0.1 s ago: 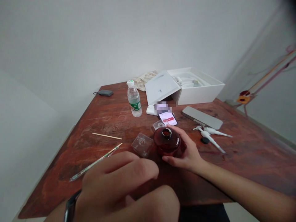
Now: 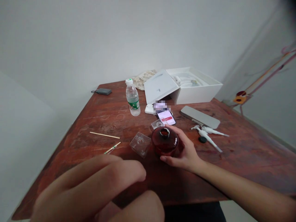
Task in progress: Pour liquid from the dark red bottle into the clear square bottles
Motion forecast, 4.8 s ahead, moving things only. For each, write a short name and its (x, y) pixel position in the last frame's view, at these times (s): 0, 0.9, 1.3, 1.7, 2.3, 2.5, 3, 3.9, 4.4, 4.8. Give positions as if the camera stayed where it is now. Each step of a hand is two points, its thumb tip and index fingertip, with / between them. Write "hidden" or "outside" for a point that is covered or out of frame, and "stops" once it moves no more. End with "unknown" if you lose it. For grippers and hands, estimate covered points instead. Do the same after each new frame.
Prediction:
dark red bottle: (165, 142) (167, 142) (169, 141) (165, 144) (163, 143) (162, 145) (159, 151) (161, 147) (163, 147) (164, 147)
clear square bottle: (140, 144) (140, 144) (140, 144) (141, 146) (129, 139) (129, 141) (129, 143) (130, 142) (131, 143) (133, 144)
right hand: (159, 157)/(164, 127) (161, 157)/(167, 126) (164, 156)/(169, 124) (162, 160)/(164, 128) (161, 156)/(164, 129) (160, 159)/(163, 132) (160, 166)/(158, 137) (161, 161)/(156, 136) (164, 160)/(156, 135) (165, 158)/(155, 135)

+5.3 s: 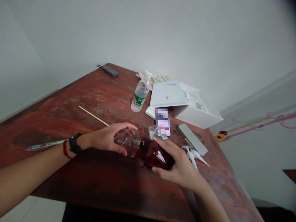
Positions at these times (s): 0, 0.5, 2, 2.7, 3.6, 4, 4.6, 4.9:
left hand: (128, 158)/(136, 132) (128, 161)/(136, 134) (126, 162)/(136, 136) stops

